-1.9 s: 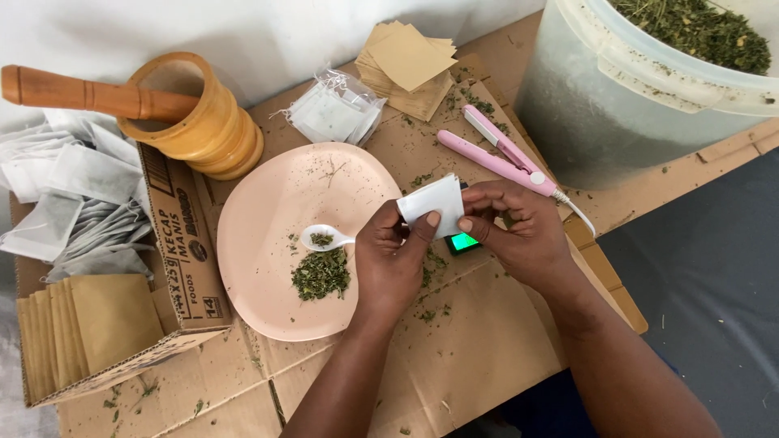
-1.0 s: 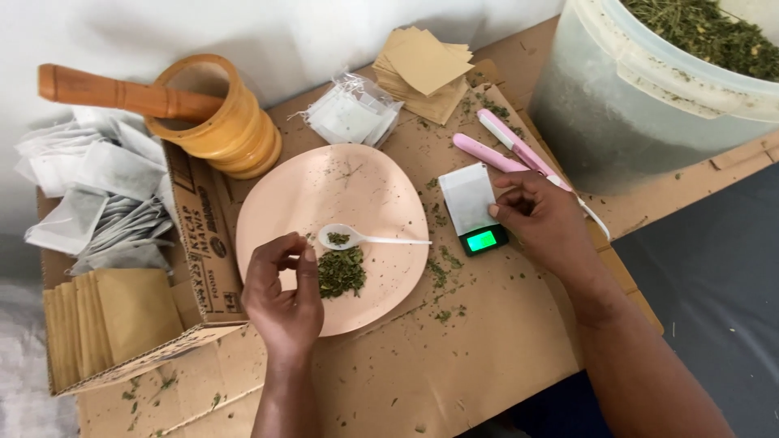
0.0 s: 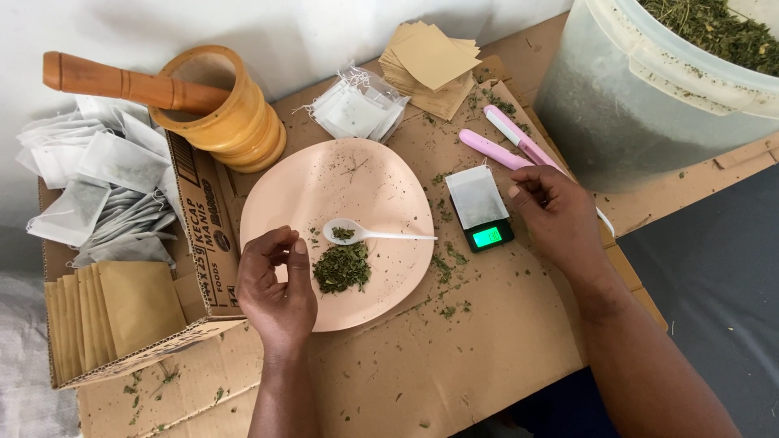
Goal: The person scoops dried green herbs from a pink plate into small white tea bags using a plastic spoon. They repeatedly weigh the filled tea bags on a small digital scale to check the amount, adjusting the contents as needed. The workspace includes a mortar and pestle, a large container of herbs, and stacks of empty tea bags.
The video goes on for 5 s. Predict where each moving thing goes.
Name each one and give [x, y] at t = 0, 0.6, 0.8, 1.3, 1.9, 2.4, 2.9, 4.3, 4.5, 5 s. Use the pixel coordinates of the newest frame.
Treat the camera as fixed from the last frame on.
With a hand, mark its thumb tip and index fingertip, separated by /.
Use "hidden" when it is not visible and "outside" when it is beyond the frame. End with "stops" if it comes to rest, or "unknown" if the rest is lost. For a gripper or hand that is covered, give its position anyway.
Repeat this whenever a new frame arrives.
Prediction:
white tea bag: [476, 197] [476, 197] [476, 197] [476, 197] [476, 197] [476, 197] [476, 197] [444, 192] [339, 224] [262, 237]
left hand: [296, 242]/[288, 233] [298, 242]/[290, 234] [298, 242]/[291, 234] [299, 242]/[292, 234] [299, 241]/[293, 233] [300, 242]/[294, 233] [300, 242]/[294, 234] [333, 251]/[321, 228] [329, 256]/[312, 215] [246, 240]/[253, 238]
right hand: [516, 187]/[511, 174] [515, 186]/[511, 176] [515, 186]/[511, 175] [513, 188]/[511, 177] [513, 189]/[510, 177] [514, 187]/[509, 176] [508, 192]/[505, 180] [475, 208]/[470, 197] [369, 239]/[365, 230] [376, 239]/[361, 222]

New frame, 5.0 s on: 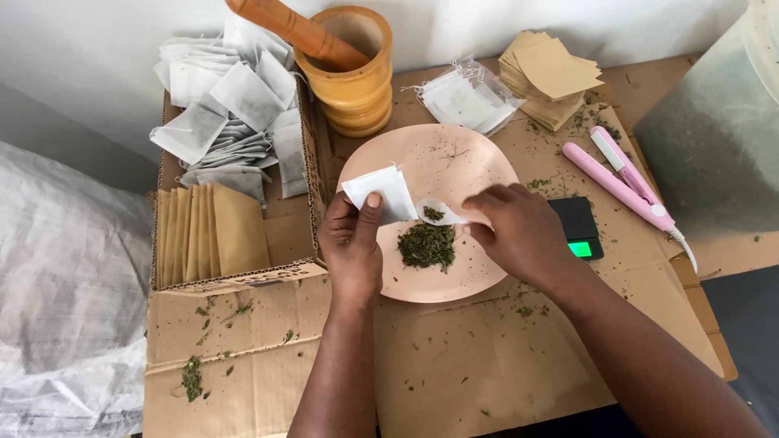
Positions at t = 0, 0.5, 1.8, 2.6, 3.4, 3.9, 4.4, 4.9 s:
white tea bag: [381, 196] [381, 194] [385, 199] [388, 201] [415, 212] [426, 216] [423, 213] [415, 204]
white plastic spoon: [459, 218] [464, 212] [464, 214] [466, 218] [481, 180] [468, 176] [465, 174] [486, 160]
left hand: [371, 194]/[374, 194] [373, 191]/[375, 192] [379, 195]/[372, 186] [376, 196]/[373, 188] [400, 203]/[403, 204] [409, 206]/[417, 206] [407, 205]/[416, 203] [396, 202]/[406, 194]
right hand: [475, 225]/[464, 206] [484, 219]/[474, 208] [486, 221]/[472, 214] [484, 222]/[471, 215] [510, 185]/[497, 174] [497, 185]/[484, 166] [494, 184]/[482, 171] [506, 178]/[498, 160]

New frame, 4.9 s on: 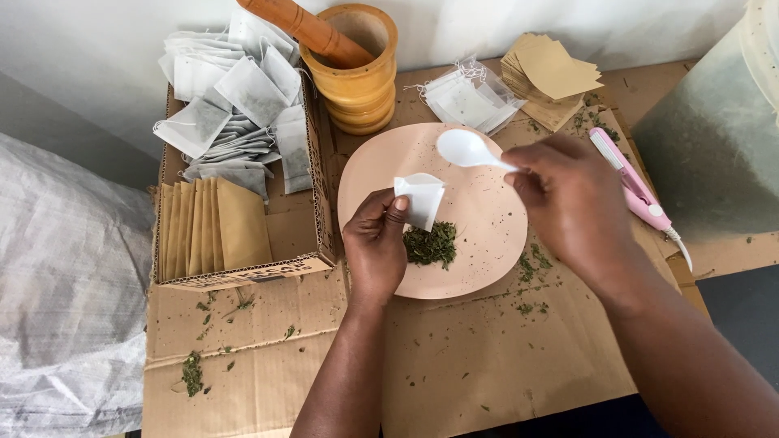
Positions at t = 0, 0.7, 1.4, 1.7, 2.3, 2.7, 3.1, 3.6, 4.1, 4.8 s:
white tea bag: [419, 201] [434, 209] [436, 214] [422, 204] stops
white plastic spoon: [489, 158] hidden hidden [474, 224] stops
left hand: [401, 198]/[410, 191] [418, 201]/[421, 189] [437, 212]/[431, 202] [423, 202]/[423, 199] stops
right hand: [510, 176]/[502, 157] [449, 214]/[449, 202] [466, 210]/[462, 196] [596, 203]/[584, 191] [610, 220]/[582, 214] [607, 218]/[581, 215] [608, 216]/[582, 214] [620, 215]/[587, 209] [609, 233]/[606, 201] [602, 234]/[600, 205]

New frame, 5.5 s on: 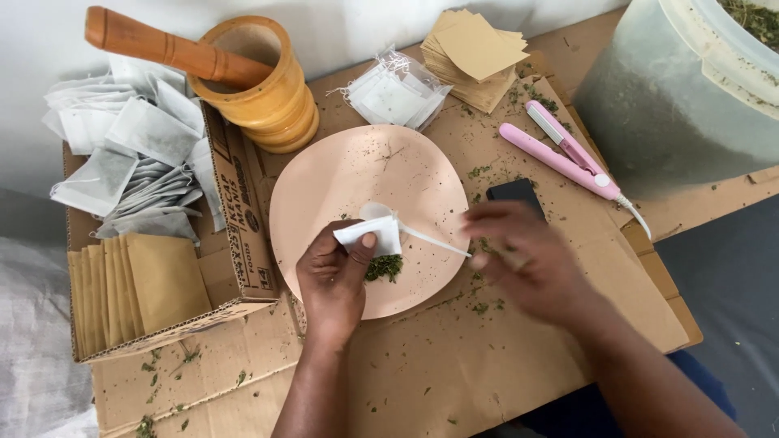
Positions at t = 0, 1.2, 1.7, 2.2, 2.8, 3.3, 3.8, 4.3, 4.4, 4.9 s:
white tea bag: [371, 236] [520, 191] stops
right hand: [473, 251]/[461, 228] [541, 197]/[536, 189] [543, 194]/[533, 182] [558, 181]/[545, 175] [563, 177]/[551, 177] [564, 179]/[551, 178] [561, 178]/[550, 177] [560, 180]/[549, 177] [558, 180]/[547, 177] [546, 190]/[542, 178]

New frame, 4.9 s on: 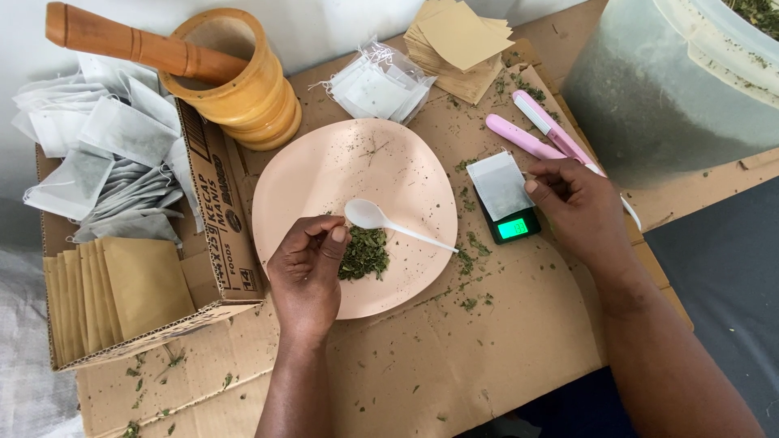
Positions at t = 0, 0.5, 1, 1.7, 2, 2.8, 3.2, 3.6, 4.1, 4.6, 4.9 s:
white tea bag: [500, 185] [500, 184] [498, 186] [495, 172] [425, 233] [320, 224] [332, 225] [337, 237] [333, 249] [345, 216] [353, 220]
white plastic spoon: [394, 226] [394, 226] [394, 226] [394, 226] [394, 226] [386, 225] [402, 188] [364, 201] [360, 219] [376, 197] [379, 204]
left hand: [342, 230]/[343, 223] [341, 228]/[345, 221] [343, 227]/[344, 222] [382, 245]/[381, 224] [415, 265]/[399, 208] [312, 227]/[291, 214] [316, 228]/[308, 216] [322, 232]/[324, 215] [312, 237]/[330, 211] [332, 239]/[301, 194] [335, 242]/[305, 199]
right hand: [533, 182]/[529, 170] [533, 181]/[528, 169] [531, 184]/[527, 171] [526, 194]/[526, 173] [472, 244]/[458, 229] [420, 245]/[411, 227] [435, 203]/[421, 190] [417, 160]/[380, 184] [403, 195]/[372, 203] [429, 184]/[392, 185] [416, 193]/[383, 193]

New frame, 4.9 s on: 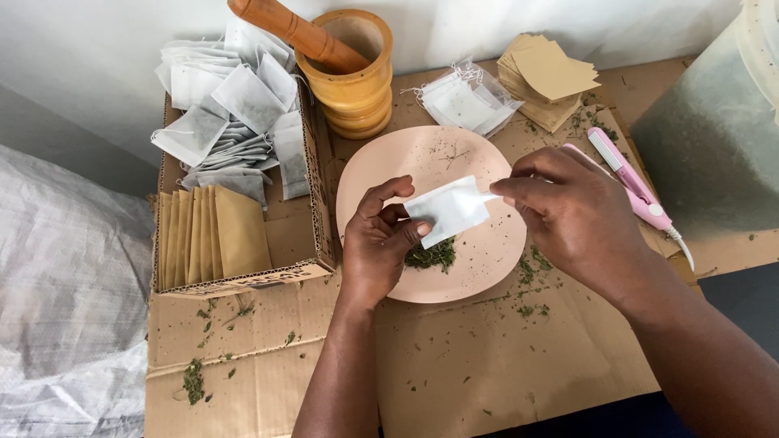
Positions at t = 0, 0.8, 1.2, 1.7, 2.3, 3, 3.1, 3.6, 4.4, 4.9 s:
white tea bag: [447, 211] [448, 208] [446, 210] [444, 210] [435, 205] [382, 189] [383, 188] [413, 196] [450, 217] [439, 210]
white plastic spoon: [489, 197] [492, 198] [489, 202] [488, 200] [491, 191] [493, 210] [486, 214] [478, 224] [490, 224] [498, 224]
left hand: [428, 227]/[410, 184] [425, 224]/[417, 198] [417, 215]/[416, 200] [424, 222]/[415, 196] [415, 217]/[402, 190] [377, 203]/[374, 186] [378, 204]/[374, 189] [407, 207]/[403, 193] [441, 222]/[445, 215] [431, 215]/[431, 204]
right hand: [520, 194]/[494, 189] [516, 201]/[496, 188] [512, 205]/[489, 192] [508, 204]/[489, 190] [524, 194]/[507, 181] [516, 212]/[503, 204] [510, 216]/[498, 209] [470, 226]/[465, 208] [482, 216]/[473, 205] [623, 226]/[609, 215]

